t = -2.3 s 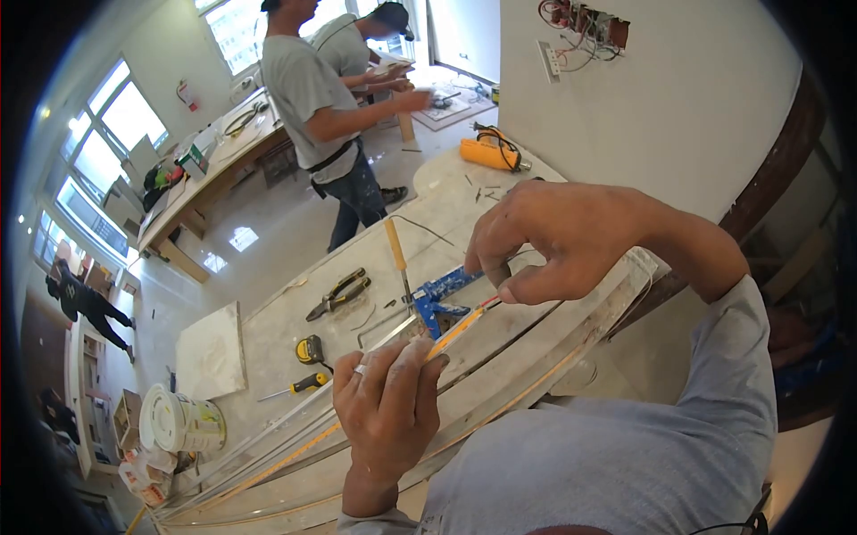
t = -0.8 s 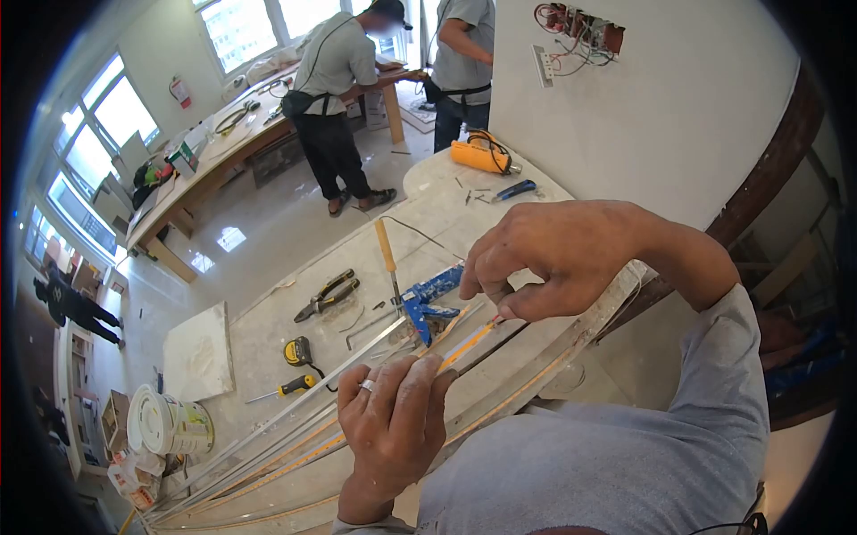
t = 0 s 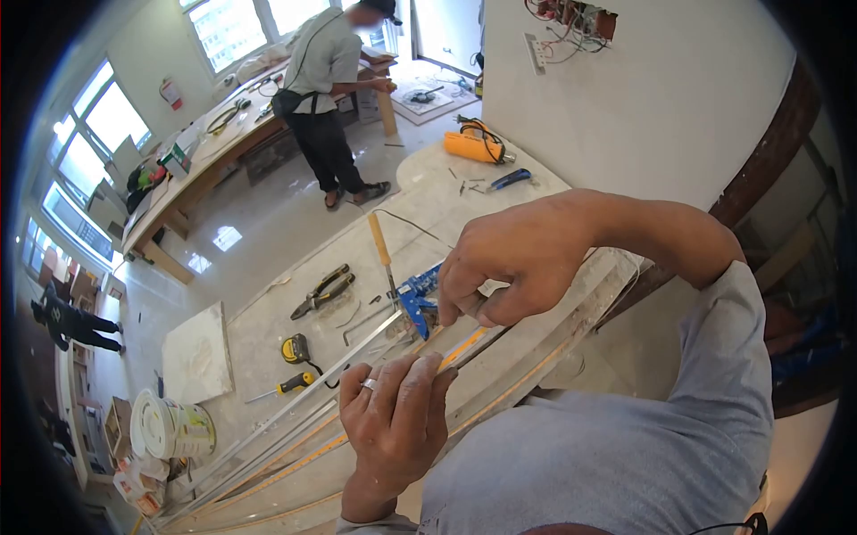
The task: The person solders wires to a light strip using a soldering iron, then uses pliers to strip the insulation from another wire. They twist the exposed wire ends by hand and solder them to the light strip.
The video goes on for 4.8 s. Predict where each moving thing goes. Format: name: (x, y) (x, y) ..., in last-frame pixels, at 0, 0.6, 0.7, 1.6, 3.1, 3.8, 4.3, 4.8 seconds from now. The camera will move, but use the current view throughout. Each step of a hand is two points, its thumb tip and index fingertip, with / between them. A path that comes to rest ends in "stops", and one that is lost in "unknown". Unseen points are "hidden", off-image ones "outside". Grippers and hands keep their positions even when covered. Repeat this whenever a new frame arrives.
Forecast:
short red and black wire: (538, 299) (571, 288) (535, 294) (530, 293) (534, 293) (529, 298) (528, 292) (524, 301)
right hand: (495, 312)/(498, 305) (497, 315)/(506, 307) (495, 297)/(507, 293) (495, 323)/(489, 319) (505, 317)/(507, 322) (511, 316)/(503, 323) (505, 314)/(503, 321) (495, 339)/(487, 321)

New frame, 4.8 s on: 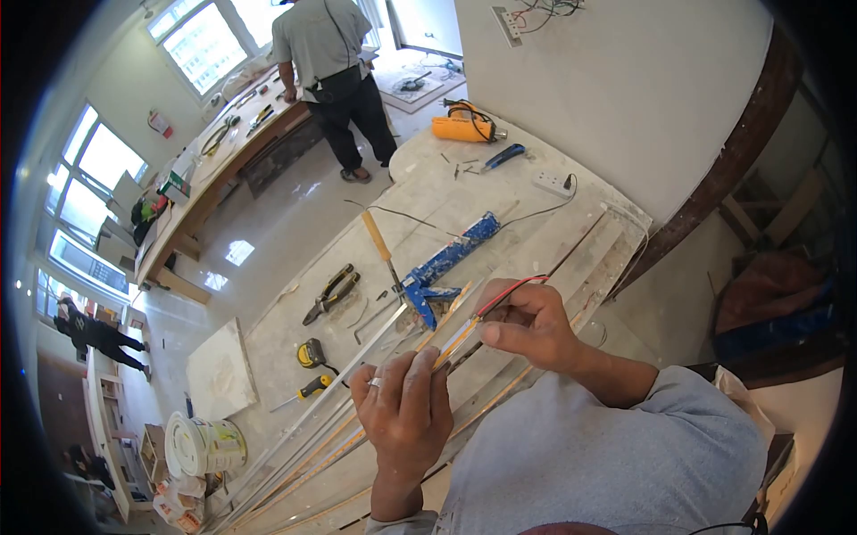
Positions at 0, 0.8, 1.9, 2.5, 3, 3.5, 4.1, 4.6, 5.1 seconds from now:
orange LED light strip in aluminium channel: (340, 451) (344, 443) (344, 438) (346, 438) (322, 463) (325, 464) (325, 483) (344, 497) (355, 506)
short red and black wire: (512, 288) (514, 301) (515, 311) (517, 295) hidden hidden hidden hidden (542, 339)
left hand: (435, 365)/(433, 351) (443, 362)/(439, 351) (441, 359)/(438, 343) (442, 358)/(441, 345) (439, 372)/(432, 354) (435, 367)/(426, 347) (462, 374)/(457, 363) (501, 396)/(489, 380) (498, 402)/(491, 370)
right hand: (484, 330)/(476, 312) (482, 330)/(491, 322) (480, 323)/(488, 318) (491, 317)/(492, 309) (478, 312)/(492, 317) (467, 298)/(481, 298) (493, 315)/(503, 318) (513, 360)/(523, 358) (562, 361)/(530, 357)

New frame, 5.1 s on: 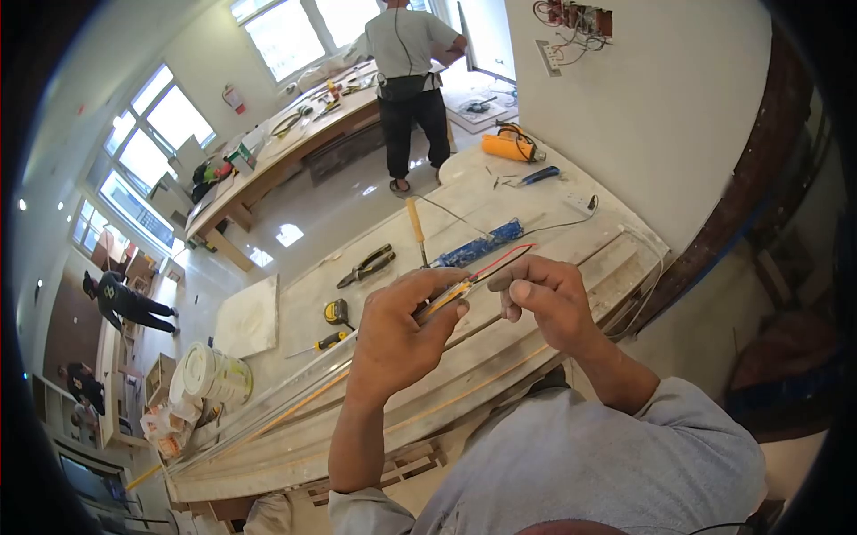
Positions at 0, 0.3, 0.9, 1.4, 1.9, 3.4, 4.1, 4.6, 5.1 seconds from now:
orange LED light strip in aluminium channel: (328, 385) (333, 386) (351, 382) (355, 379) (354, 371) (383, 349) stops
short red and black wire: (502, 261) (507, 264) (513, 271) (515, 270) (505, 258) (544, 292) (509, 312) (515, 309) (486, 307)
left hand: (462, 305)/(460, 278) (462, 303)/(464, 276) (460, 309)/(470, 279) (459, 304)/(468, 277) (457, 300)/(461, 266) (491, 321)/(492, 305) (473, 317)/(473, 309) (426, 310)/(438, 316) (471, 307)/(468, 301)
right hand: (517, 283)/(497, 285) (504, 292)/(494, 289) (489, 297)/(487, 279) (481, 288)/(483, 281) (484, 279)/(481, 269) (528, 295)/(521, 292) (490, 318)/(489, 316) (490, 314)/(492, 318) (491, 302)/(490, 310)

